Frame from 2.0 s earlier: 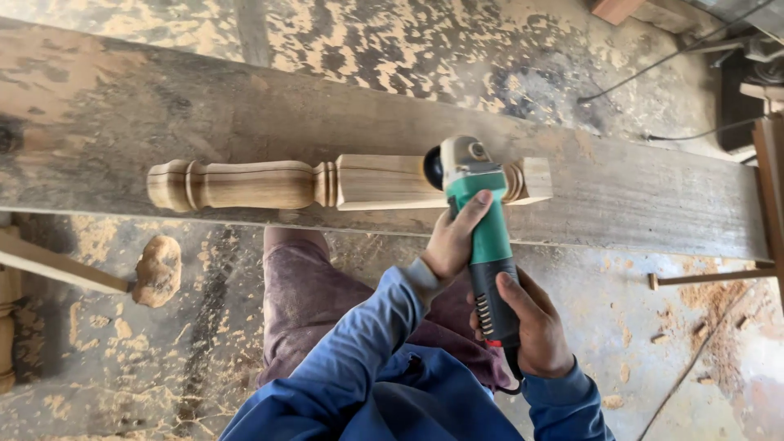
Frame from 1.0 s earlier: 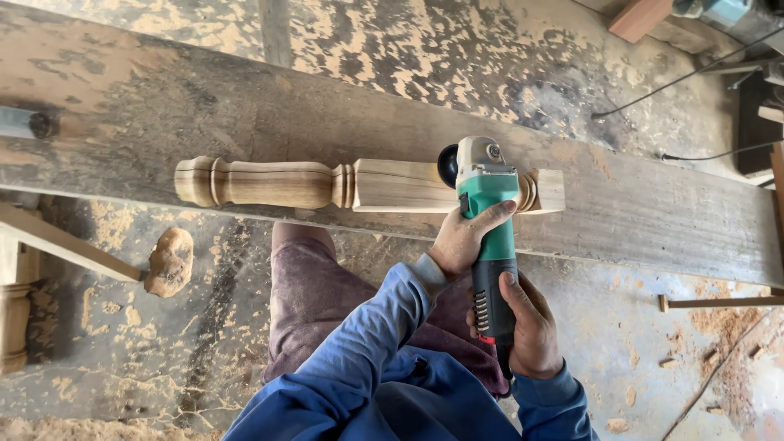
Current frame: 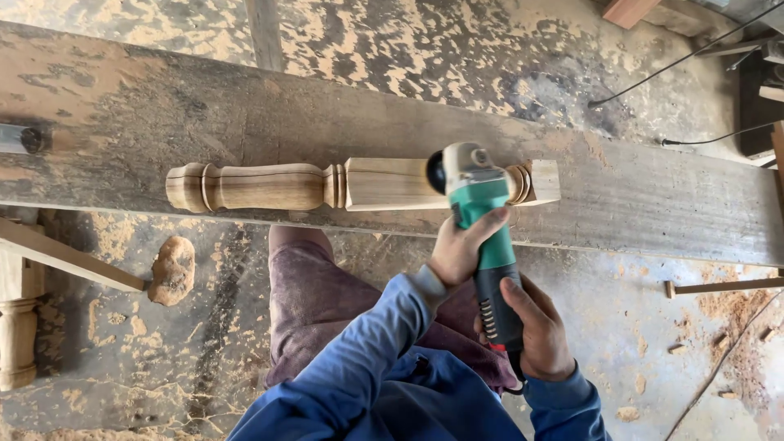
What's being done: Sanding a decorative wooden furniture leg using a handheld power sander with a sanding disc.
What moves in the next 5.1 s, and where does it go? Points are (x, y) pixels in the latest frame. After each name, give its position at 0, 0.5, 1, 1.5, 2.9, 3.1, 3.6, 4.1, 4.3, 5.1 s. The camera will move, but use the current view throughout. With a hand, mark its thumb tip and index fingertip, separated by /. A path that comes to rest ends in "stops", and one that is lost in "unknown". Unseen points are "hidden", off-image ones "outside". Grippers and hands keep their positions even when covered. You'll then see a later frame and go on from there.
green and black angle grinder: (490, 245) (469, 259) (413, 258) (500, 265) (416, 264) (453, 265) (554, 314) (545, 307) (528, 295) (471, 252)
turned wooden furniture leg: (363, 184) (363, 184) (363, 184) (363, 184) (363, 184) (363, 184) (363, 184) (373, 123) (367, 130) (341, 161)
left hand: (498, 213)/(500, 217) (481, 226)/(486, 228) (408, 226)/(423, 234) (511, 237)/(512, 240) (406, 232)/(426, 236) (450, 229)/(462, 233) (474, 239)/(444, 194) (402, 121)/(386, 111) (394, 97)/(372, 108) (480, 225)/(487, 228)
right hand: (506, 282)/(481, 283) (487, 294)/(461, 295) (438, 298)/(419, 283) (512, 308)/(485, 303) (437, 307)/(416, 290) (469, 309)/(444, 291) (527, 360)/(510, 326) (521, 353)/(505, 314) (504, 337)/(502, 297) (480, 266)/(460, 259)

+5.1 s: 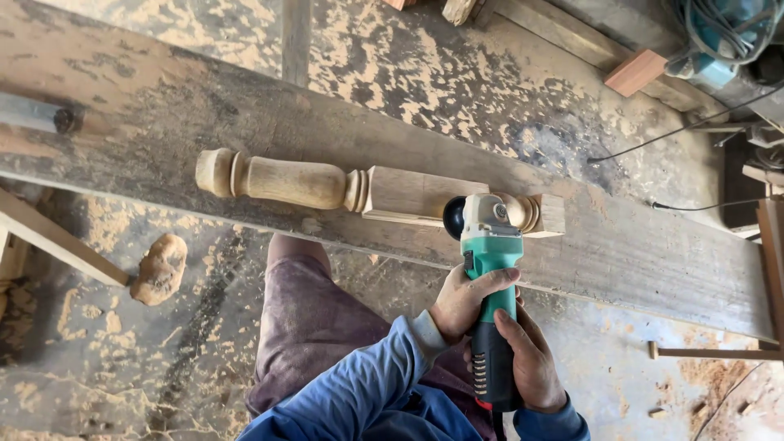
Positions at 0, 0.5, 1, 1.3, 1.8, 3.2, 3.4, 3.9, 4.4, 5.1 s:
green and black angle grinder: (496, 298) (430, 283) (512, 302) (517, 296) (431, 276) (449, 251) (481, 263) (553, 281) (526, 271) (458, 272)
left hand: (510, 274)/(513, 277) (436, 258)/(447, 261) (527, 275)/(529, 278) (534, 272)/(536, 277) (437, 250)/(448, 256) (455, 222)/(461, 229) (489, 232)/(495, 236) (576, 258)/(573, 262) (544, 244)/(544, 246) (465, 245)/(471, 247)
right hand: (504, 312)/(482, 303) (443, 300)/(428, 286) (520, 315)/(495, 312) (528, 308)/(501, 310) (445, 295)/(430, 287) (458, 264)/(441, 269) (490, 273)/(468, 281) (564, 295)/(547, 288) (539, 280)/(513, 287) (468, 291)/(447, 281)

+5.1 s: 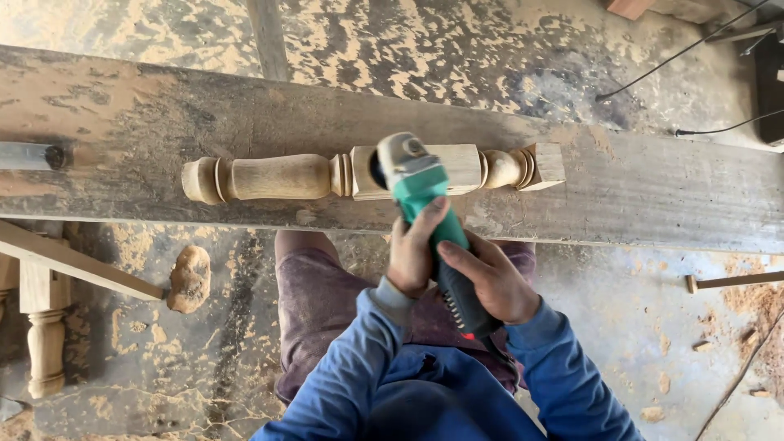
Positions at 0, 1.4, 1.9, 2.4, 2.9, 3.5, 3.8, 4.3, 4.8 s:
green and black angle grinder: (437, 233) (545, 283) (543, 252) (540, 224) (544, 269) (543, 229) (540, 259) (541, 271) (537, 230)
turned wooden furniture leg: (368, 173) (318, 201) (312, 204) stops
left hand: (439, 204)/(448, 206) (388, 224)/(382, 172) (390, 230)/(385, 175) (397, 230)/(385, 174) (394, 226)/(386, 173) stops
right hand: (448, 249)/(430, 243) (550, 260)/(526, 264) (547, 223)/(526, 236) (544, 194)/(522, 210) (548, 241)/(528, 255) (549, 200)/(527, 214) (540, 231)/(520, 243) (544, 242)/(525, 253) (542, 199)/(521, 214)

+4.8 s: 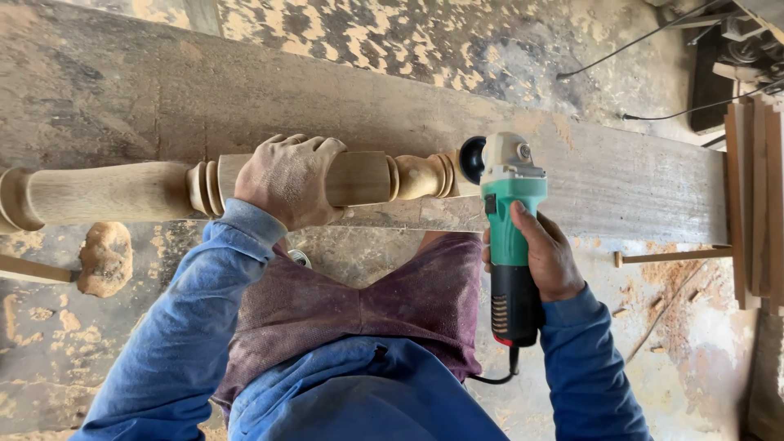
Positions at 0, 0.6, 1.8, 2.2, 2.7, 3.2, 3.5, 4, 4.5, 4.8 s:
green and black angle grinder: (512, 236) (526, 280) (515, 281) (513, 244) (521, 256) (513, 281) (525, 280) (530, 271) (524, 238) (519, 236)
turned wooden furniture leg: (245, 185) (247, 183) (246, 163) (244, 157) (244, 158) (248, 155) stops
left hand: (346, 215)/(337, 147) (351, 210)/(342, 145) (368, 144)/(335, 143) (370, 140)/(336, 144) (366, 136)/(334, 141) (367, 134)/(333, 137) (366, 132)/(336, 136) (381, 169)/(349, 132) stops
right hand: (523, 204)/(496, 213) (534, 254)/(509, 256) (528, 252)/(499, 257) (525, 214)/(496, 223) (536, 224)/(504, 229) (526, 251)/(498, 253) (540, 253)/(508, 254) (543, 244)/(512, 244) (542, 207)/(508, 214) (536, 200)/(502, 210)

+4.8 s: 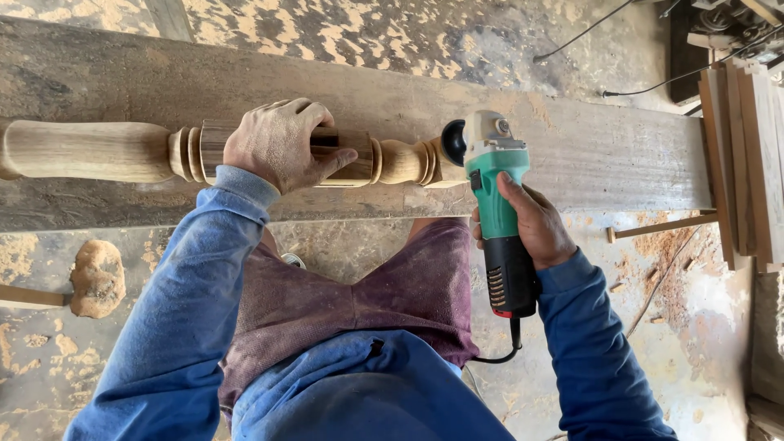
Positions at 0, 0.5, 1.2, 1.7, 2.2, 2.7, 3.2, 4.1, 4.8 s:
green and black angle grinder: (499, 212) (498, 228) (484, 284) (459, 248) (427, 261) (351, 271) (448, 254) (391, 229) (452, 208)
turned wooden furniture leg: (228, 154) (224, 148) (294, 165) stops
left hand: (355, 156)/(324, 125) (359, 162)/(324, 122) (469, 253)/(477, 251) (464, 215)/(476, 214) (423, 225)/(444, 229) (340, 236)/(361, 231) (453, 222)/(461, 222) (386, 191)/(401, 193) (465, 168)/(474, 175)
right hand: (509, 173)/(480, 190) (507, 197)/(479, 208) (503, 277)/(486, 251) (489, 314)/(448, 294) (459, 310)/(416, 311) (401, 322)/(372, 316) (476, 308)/(444, 310) (426, 283)/(399, 287) (482, 260)/(442, 262)

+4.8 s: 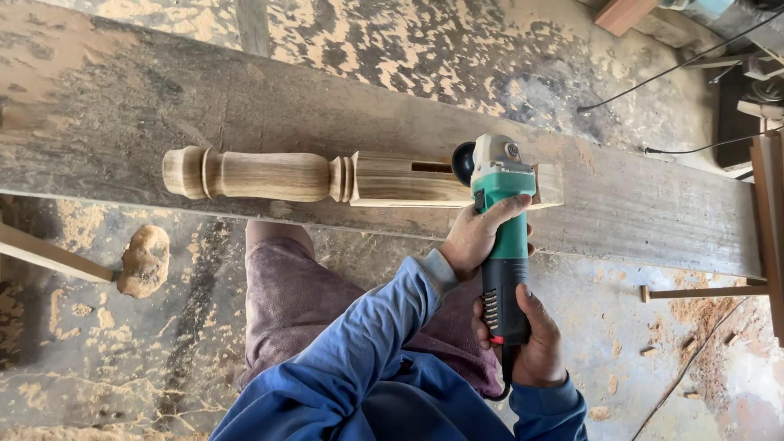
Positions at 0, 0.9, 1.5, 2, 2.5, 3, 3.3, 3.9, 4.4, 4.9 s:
green and black angle grinder: (505, 235) (453, 240) (513, 243) (520, 267) (441, 280) (491, 275) (503, 271) (453, 261) (517, 252) (428, 237)
left hand: (523, 199)/(529, 207) (453, 200)/(463, 207) (525, 207)/(531, 213) (540, 233)/(542, 240) (446, 247)/(455, 245) (503, 242)/(508, 243) (519, 237)/(522, 244) (455, 223)/(464, 224) (535, 217)/(537, 227) (430, 199)/(441, 202)
right hand: (531, 287)/(489, 286) (489, 288)/(455, 297) (538, 295)/(498, 297) (547, 320)/(503, 315) (477, 333)/(443, 330) (511, 334)/(477, 332) (529, 326)/(485, 328) (483, 315)/(452, 317) (540, 304)/(499, 301) (471, 285)/(439, 289)

